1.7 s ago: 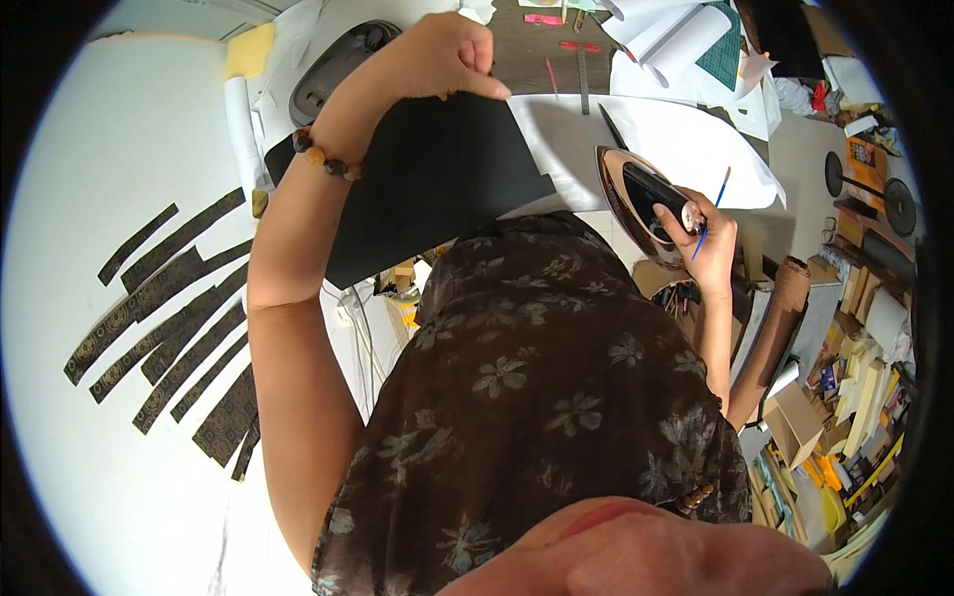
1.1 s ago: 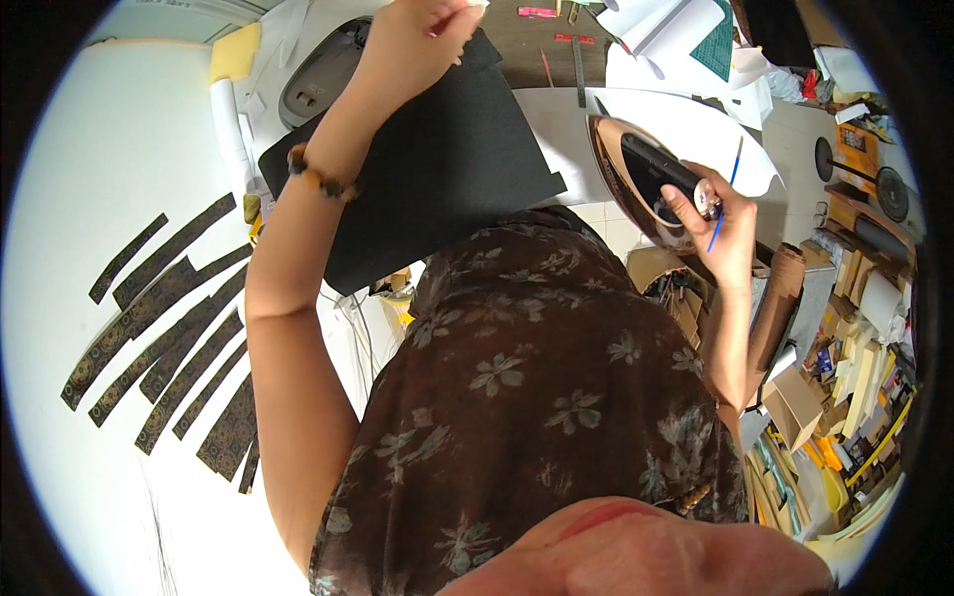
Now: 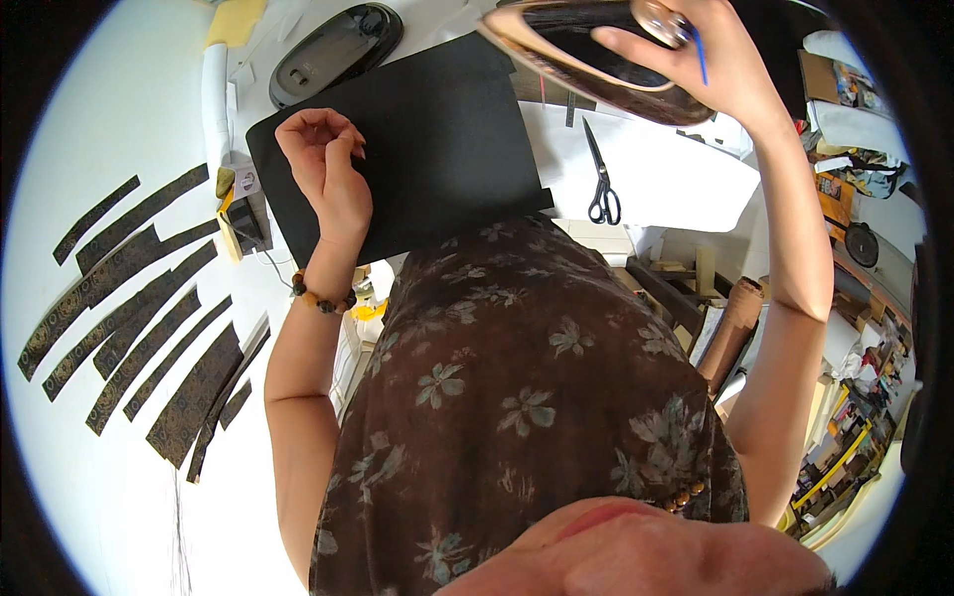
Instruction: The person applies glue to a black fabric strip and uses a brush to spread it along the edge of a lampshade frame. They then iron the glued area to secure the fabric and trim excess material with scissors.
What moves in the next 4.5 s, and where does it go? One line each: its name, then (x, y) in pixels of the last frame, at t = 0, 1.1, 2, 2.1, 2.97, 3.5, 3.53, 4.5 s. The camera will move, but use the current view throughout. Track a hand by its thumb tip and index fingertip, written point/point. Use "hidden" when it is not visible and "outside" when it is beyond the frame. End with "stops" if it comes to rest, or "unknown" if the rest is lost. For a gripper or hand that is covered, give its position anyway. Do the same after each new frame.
black and copper cordless iron: (589, 57) (534, 88) (552, 117) (556, 129) (559, 81) (274, 59) (275, 65) (343, 50)
thin blue glue brush: (698, 45) (651, 56) (663, 93) (656, 101) (638, 25) (262, 14) (261, 22) (657, 148)
left hand: (340, 137)/(323, 117) (363, 131)/(353, 109) (369, 127)/(361, 105) (367, 127)/(360, 107) (358, 113)/(370, 114) (243, 325)/(273, 316) (249, 333)/(276, 324) (470, 192)/(484, 150)
right hand: (607, 42)/(655, 37) (583, 63)/(580, 37) (606, 114)/(599, 78) (602, 119)/(597, 85) (573, 73)/(607, 49) (282, 42)/(270, 22) (283, 49)/(271, 30) (617, 121)/(608, 113)

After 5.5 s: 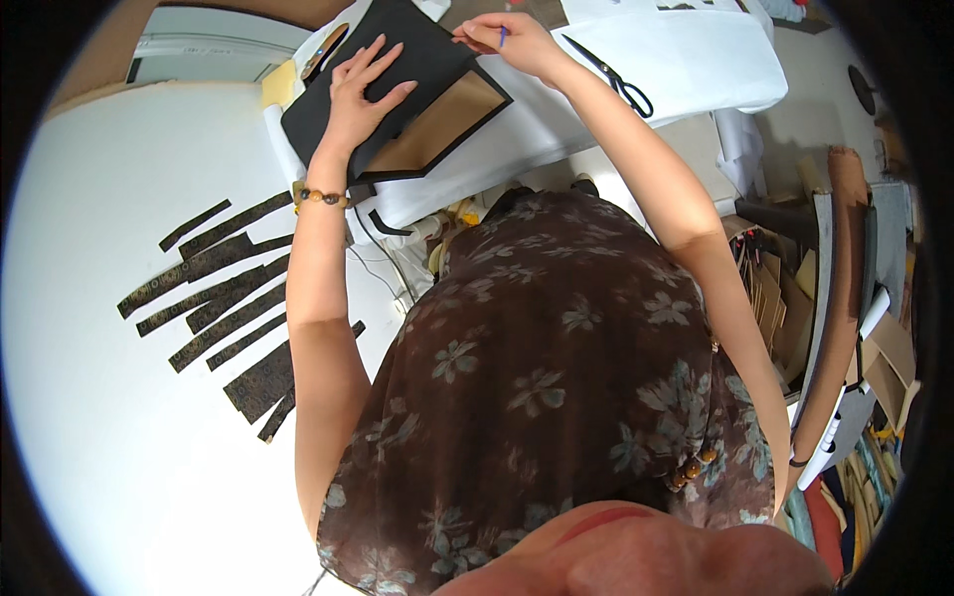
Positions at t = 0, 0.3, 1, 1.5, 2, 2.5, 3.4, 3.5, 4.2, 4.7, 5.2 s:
black and copper cordless iron: (324, 54) (324, 54) (324, 54) (324, 54) (324, 54) (295, 65) (200, 96) (211, 87) (257, 81) (283, 66) (337, 80)
thin blue glue brush: (504, 33) (477, 26) (386, 36) (334, 57) (451, 0) (375, 8) hidden hidden hidden hidden hidden
lampshade frame covered in black fabric: (395, 97) (394, 94) (371, 117) (360, 123) (353, 135) (343, 136) (368, 142) (367, 143) (373, 143) (363, 139) (360, 153)
left hand: (412, 86)/(407, 49) (338, 87)/(337, 65) (354, 189)/(343, 159) (390, 186)/(383, 164) (386, 174)/(379, 132) (371, 106)/(332, 90) (319, 99)/(290, 100) (319, 99)/(286, 101) (316, 98)/(286, 95) (355, 114)/(322, 101) (359, 123)/(322, 112)
right hand: (468, 26)/(458, 31) (443, 33)/(450, 22) (385, 49)/(373, 46) (344, 69)/(332, 65) (477, 33)/(457, 10) (336, 66)/(322, 53) (273, 43)/(278, 36) (279, 36)/(288, 31) (318, 34)/(320, 27) (349, 8)/(343, 3) (392, 43)/(379, 27)

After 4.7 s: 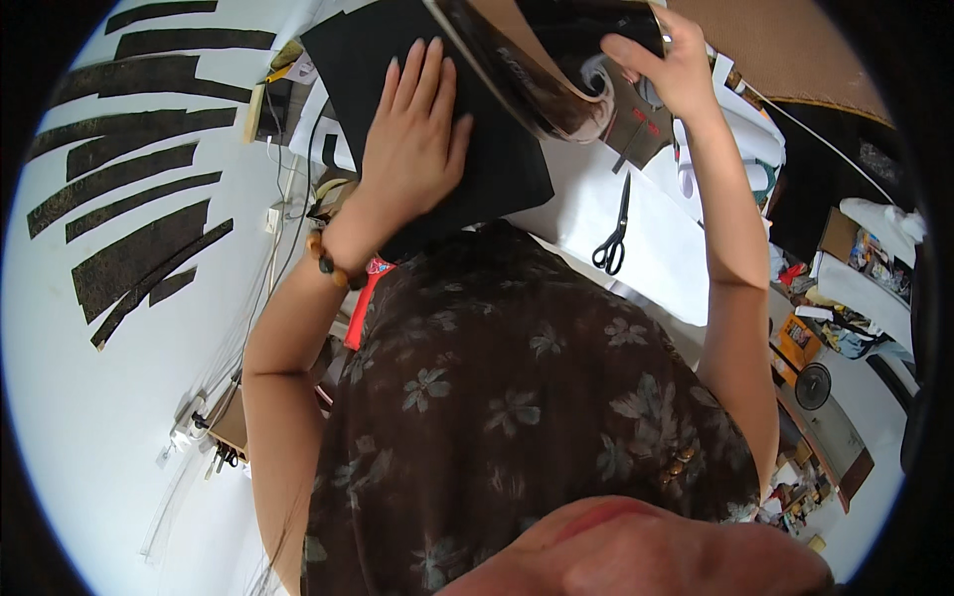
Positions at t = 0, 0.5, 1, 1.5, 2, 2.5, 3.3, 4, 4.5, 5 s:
black and copper cordless iron: (544, 60) (536, 129) (530, 127) (547, 142) (613, 16) outside (520, 7) outside (541, 22) (557, 27)
lampshade frame covered in black fabric: (429, 122) (413, 132) (416, 119) (425, 123) (428, 106) (414, 90) (408, 111) stops
left hand: (467, 116)/(454, 61) (460, 128)/(439, 71) (467, 152)/(456, 94) (467, 141)/(456, 86) (528, 152)/(504, 82) (431, 89)/(427, 27) (395, 10)/outside outside outside outside
right hand: (605, 46)/(607, 30) (584, 125)/(590, 88) (605, 139)/(613, 95) (595, 150)/(608, 120) (669, 15)/(671, 13) outside outside outside outside outside

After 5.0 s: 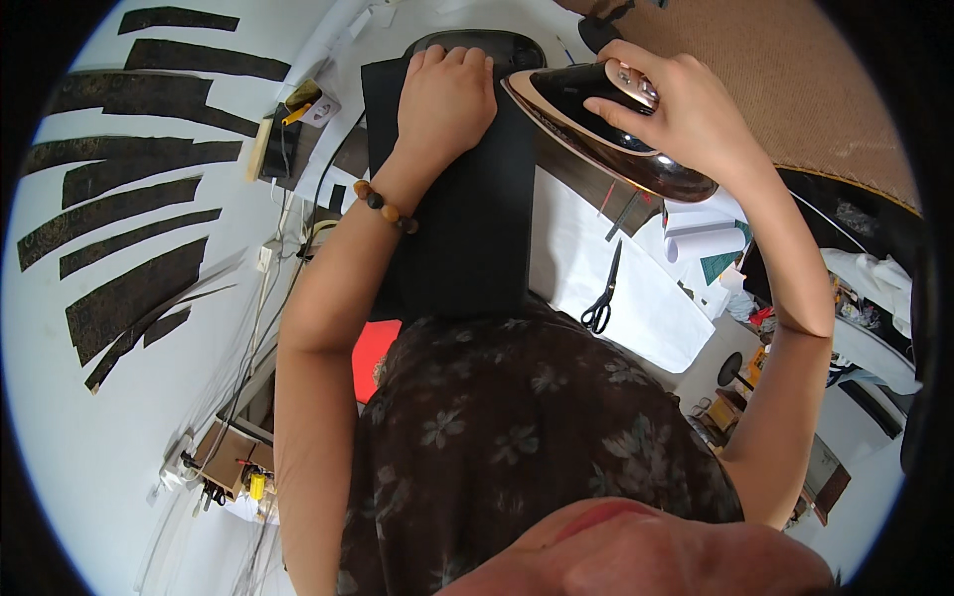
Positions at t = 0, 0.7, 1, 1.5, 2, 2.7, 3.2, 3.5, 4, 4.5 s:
black and copper cordless iron: (604, 127) (610, 138) (646, 142) (597, 131) (546, 114) (557, 124) (507, 108) (532, 117) (575, 125) (602, 136)
left hand: (491, 64)/(478, 67) (491, 64)/(476, 68) (508, 70)/(480, 61) (521, 192)/(494, 130) (535, 228)/(526, 170) (530, 237)/(528, 183) (528, 246)/(529, 190) stops
right hand: (599, 102)/(617, 71) (619, 113)/(641, 88) (655, 107)/(667, 86) (591, 106)/(617, 83) (547, 84)/(561, 47) (558, 93)/(595, 67) (490, 68)/(520, 34) (521, 82)/(553, 45) (573, 92)/(600, 58) (603, 102)/(643, 88)

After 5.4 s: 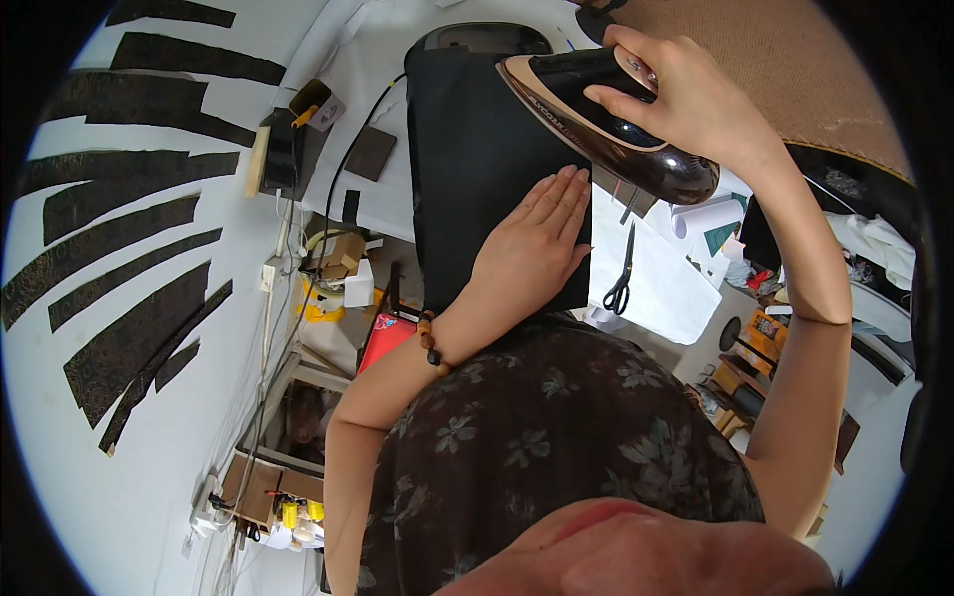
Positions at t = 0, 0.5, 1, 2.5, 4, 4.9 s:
black and copper cordless iron: (599, 122) (641, 144) (740, 186) (556, 43) (668, 128) (668, 128)
lampshade frame covered in black fabric: (496, 182) (505, 187) (508, 187) (541, 182) (602, 197) (619, 228)
large black scissors: (625, 274) (625, 274) (625, 274) (625, 274) (615, 271) (629, 247)
left hand: (588, 245)/(587, 189) (583, 239)/(590, 206) (514, 65)/(492, 60) (572, 126)/(556, 52) (628, 221)/(629, 213) (634, 203)/(639, 207)
right hand: (602, 90)/(615, 48) (580, 58)/(629, 38) (735, 167)/(754, 179) (484, 46)/(475, 27) (606, 301)/(617, 296) (638, 293)/(630, 274)

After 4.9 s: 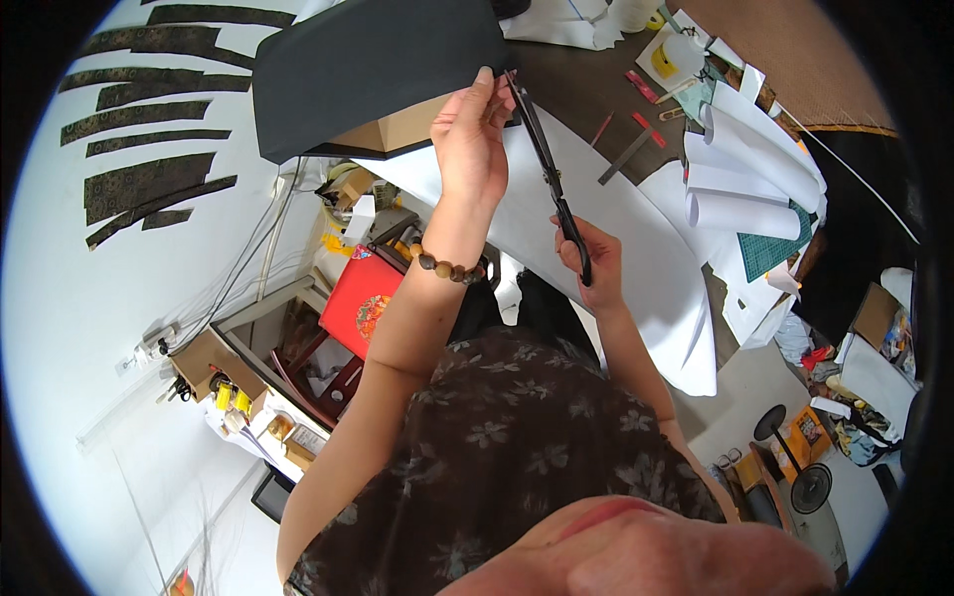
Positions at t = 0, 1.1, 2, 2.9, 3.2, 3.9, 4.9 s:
lampshade frame covered in black fabric: (380, 77) (399, 71) (416, 134) (414, 137) (393, 156) stops
large black scissors: (552, 176) (562, 48) (517, 241) (441, 308) (429, 294) stops
left hand: (481, 76)/(494, 83) (353, 148)/(349, 144) (365, 129)/(357, 119) (353, 162)/(340, 150) (388, 246)/(419, 239) (411, 261)/(422, 259) (415, 263)/(430, 264)
right hand: (560, 247)/(554, 218) (519, 95)/(549, 90) (500, 203)/(532, 218) (433, 295)/(449, 287) (414, 286)/(434, 277) (417, 273)/(434, 278) (420, 271)/(436, 279)

